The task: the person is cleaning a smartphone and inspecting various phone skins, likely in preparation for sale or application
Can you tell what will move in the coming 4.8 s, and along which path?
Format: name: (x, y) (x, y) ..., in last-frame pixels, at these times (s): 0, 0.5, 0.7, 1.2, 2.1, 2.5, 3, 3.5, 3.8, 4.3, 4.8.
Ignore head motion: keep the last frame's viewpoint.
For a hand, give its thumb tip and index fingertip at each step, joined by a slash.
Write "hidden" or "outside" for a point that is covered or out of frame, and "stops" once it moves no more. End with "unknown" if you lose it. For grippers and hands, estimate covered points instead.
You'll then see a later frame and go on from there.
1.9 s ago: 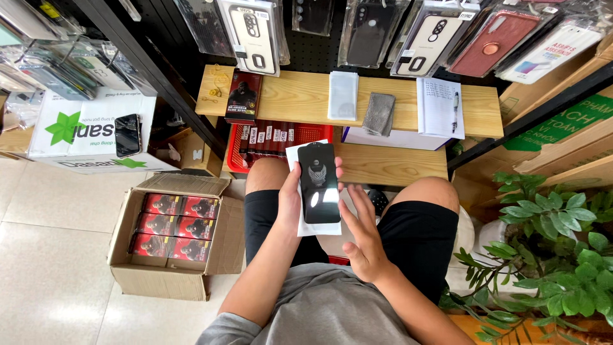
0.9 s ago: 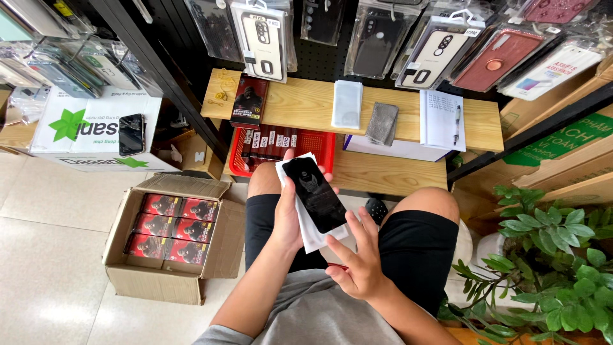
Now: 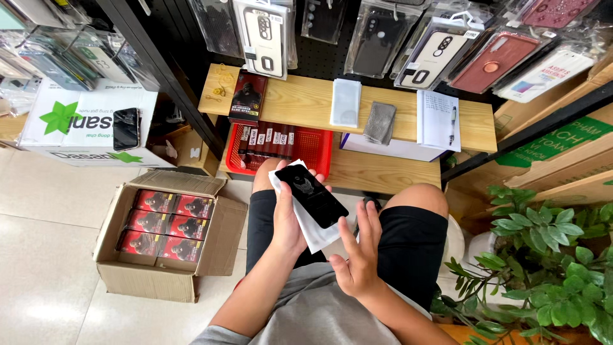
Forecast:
black glass screen protector with winged logo: (311, 196) (319, 206) (322, 207) (323, 200) (348, 225) (350, 224) (364, 214) (395, 183) (383, 179) (372, 182) (362, 186)
white paper sleeve: (306, 207) (314, 217) (316, 218) (307, 206) (335, 225) (339, 216) (345, 204) (317, 216) (334, 213) (350, 216) (352, 197)
left hand: (283, 184)/(285, 163) (295, 190)/(299, 169) (296, 189)/(300, 169) (308, 178)/(309, 152) (358, 230)/(354, 191) (360, 240)/(340, 182) (368, 227)/(346, 169) (308, 189)/(331, 184) (325, 174)/(348, 176) (354, 166)/(373, 178) (350, 159)/(379, 170)
right hand: (336, 258)/(342, 220) (330, 281)/(329, 245) (337, 283)/(332, 248) (348, 282)/(341, 246) (371, 241)/(350, 201) (389, 223)/(354, 196) (379, 216)/(359, 178) (435, 166)/(401, 137) (419, 158)/(397, 127) (403, 157)/(379, 137) (391, 157)/(371, 144)

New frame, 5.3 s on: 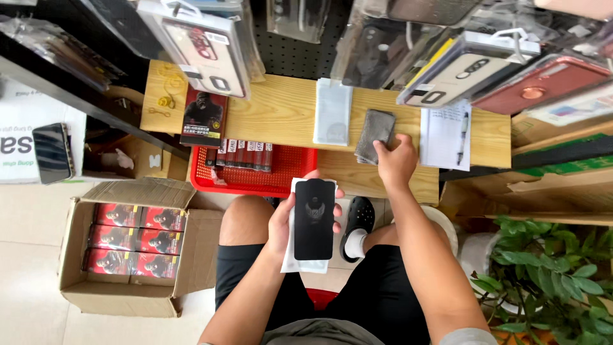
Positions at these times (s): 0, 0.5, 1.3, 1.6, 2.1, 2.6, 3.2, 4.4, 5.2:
black glass screen protector with winged logo: (314, 219) (311, 223) (329, 259) (327, 267) (310, 265) (326, 273) (294, 256) (332, 288) (331, 272)
white paper sleeve: (306, 228) (302, 232) (319, 278) (319, 280) (296, 279) (316, 280) (282, 264) (320, 292) (319, 282)
gray cleaning cloth: (374, 136) (390, 172) (331, 259) (330, 239) (308, 293) (337, 243) outside (351, 245) (343, 269)
left hand: (293, 195)/(317, 171) (291, 197)/(318, 172) (313, 237)/(328, 209) (318, 242)/(331, 229) (288, 256)/(300, 219) (320, 256)/(331, 227) (263, 231)/(284, 205) (326, 266)/(338, 233) (318, 258)/(331, 226)
right hand: (375, 142)/(397, 137) (391, 168)/(397, 155) (335, 273)/(320, 256) (338, 260)/(331, 237) (315, 310)/(304, 289) (340, 267)/(341, 246) outside/(284, 342) (350, 243)/(364, 253) (343, 266)/(355, 278)

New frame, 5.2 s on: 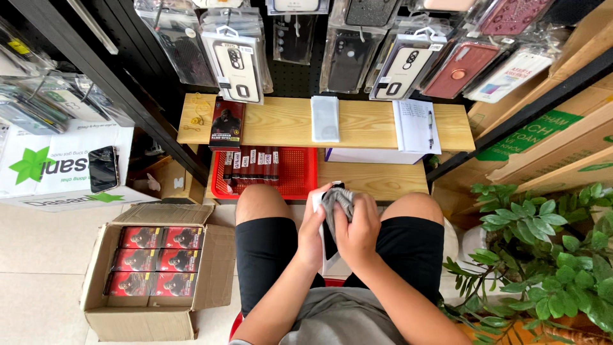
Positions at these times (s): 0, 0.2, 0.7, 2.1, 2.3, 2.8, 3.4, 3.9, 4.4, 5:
black glass screen protector with winged logo: (330, 220) (339, 227) (306, 209) (314, 215) (328, 225) (309, 207) (307, 219) (310, 218) (305, 216) (316, 220)
white paper sleeve: (322, 230) (332, 235) (301, 218) (308, 222) (320, 231) (300, 218) (304, 226) (308, 226) (303, 224) (310, 229)
gray cleaning cloth: (337, 203) (351, 193) (332, 233) (360, 209) (345, 191) (319, 226) (359, 248) (363, 230) (355, 250) (336, 219)
left hand: (318, 206)/(326, 187) (329, 213)/(336, 195) (284, 195)/(292, 174) (296, 193)/(309, 175) (317, 199)/(325, 181) (288, 190)/(301, 174) (283, 197)/(298, 178) (288, 193)/(304, 176) (280, 191)/(296, 172) (298, 200)/(314, 180)
right hand: (337, 198)/(347, 208) (351, 187)/(361, 197) (331, 224)/(344, 231) (359, 203)/(373, 207) (337, 200)/(338, 188) (305, 250)/(293, 240) (376, 231)/(367, 224) (381, 214)/(375, 209) (365, 222)/(359, 232) (334, 205)/(344, 209)

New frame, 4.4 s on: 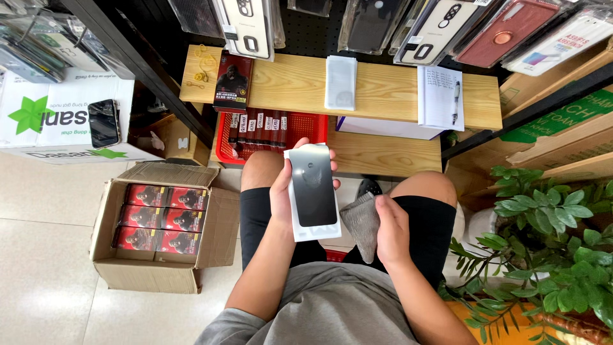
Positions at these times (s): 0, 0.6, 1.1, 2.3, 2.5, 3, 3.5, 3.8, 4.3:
black glass screen protector with winged logo: (313, 186) (325, 192) (321, 187) (310, 186) (322, 194) (304, 173) (323, 188) (324, 191) (303, 176)
white paper sleeve: (310, 195) (318, 200) (314, 195) (306, 194) (317, 200) (296, 182) (314, 197) (316, 200) (296, 183)
gray cleaning cloth: (362, 224) (346, 192) (345, 206) (368, 187) (340, 162) (318, 205) (328, 163) (336, 173) (329, 232)
left hand: (288, 158)/(307, 139) (308, 169)/(326, 148) (299, 166)/(317, 146) (288, 160)/(304, 140) (307, 169)/(317, 151) (279, 155)/(291, 132) (309, 170)/(319, 148) (314, 169)/(323, 148) (275, 152)/(291, 128)
right hand: (376, 197)/(369, 207) (345, 177)/(356, 182) (345, 194)/(357, 198) (368, 178)/(382, 178) (319, 171)/(327, 156) (311, 231)/(302, 219) (327, 174)/(329, 159) (315, 196)/(315, 179) (340, 227)/(337, 229)

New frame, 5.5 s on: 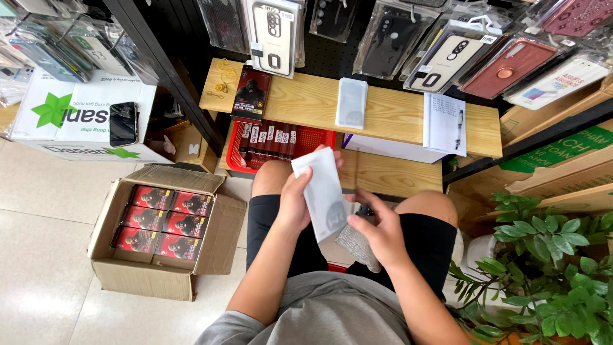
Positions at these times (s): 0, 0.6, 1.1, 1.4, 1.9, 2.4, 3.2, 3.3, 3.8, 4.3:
black glass screen protector with winged logo: hidden (340, 199) (318, 186) (324, 188) (327, 184) (316, 179) (321, 188) (323, 187) (333, 197) (324, 187)
white paper sleeve: (321, 194) (325, 186) (315, 187) (320, 190) (323, 186) (314, 180) (318, 187) (320, 187) (327, 196) (321, 187)
gray cleaning cloth: (360, 240) (351, 262) (348, 255) (344, 255) (343, 255) (354, 244) (357, 194) (358, 198) (362, 207) (358, 205)
left hand: (311, 167)/(324, 146) (317, 179)/(356, 176) (297, 161)/(339, 165) (305, 163)/(342, 165) (305, 167)/(346, 164) (294, 164)/(334, 159) (301, 173)/(334, 169) (303, 173)/(336, 169) (321, 186)/(353, 180) (309, 173)/(341, 170)
right hand: (345, 219)/(353, 189) (361, 221)/(335, 214) (344, 220)/(336, 207) (337, 225)/(333, 218) (343, 221)/(339, 221) (350, 226)/(357, 206) (365, 193)/(385, 173) (367, 195)/(373, 191) (372, 191)/(374, 183) (359, 197)/(359, 195)

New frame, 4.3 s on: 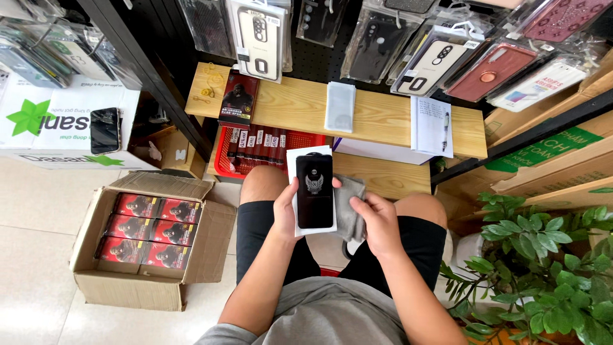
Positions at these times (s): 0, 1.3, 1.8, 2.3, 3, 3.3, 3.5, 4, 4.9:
black glass screen protector with winged logo: (314, 191) (337, 201) (318, 184) (329, 190) (326, 194) (316, 186) (312, 184) (327, 190) (342, 204)
white paper sleeve: (310, 191) (329, 205) (306, 183) (316, 189) (316, 197) (304, 186) (298, 182) (313, 188) (330, 198)
gray cleaning cloth: (349, 207) (347, 164) (327, 215) (372, 188) (336, 190) (322, 214) (316, 229) (347, 206) (364, 177)
left hand: (299, 176)/(330, 173) (332, 178)/(344, 186) (301, 177)/(329, 175) (317, 182)/(336, 184) (316, 185)/(330, 184) (296, 179)/(329, 181) (291, 177)/(329, 173) (314, 180)/(337, 170) (339, 193)/(342, 186)
right hand: (350, 199)/(349, 198) (353, 175)/(347, 159) (318, 228)/(305, 217) (366, 195)/(362, 185) (328, 203)/(315, 189) (312, 233)/(299, 221) (315, 249)/(299, 236) (347, 198)/(356, 198) (367, 167)/(373, 169)

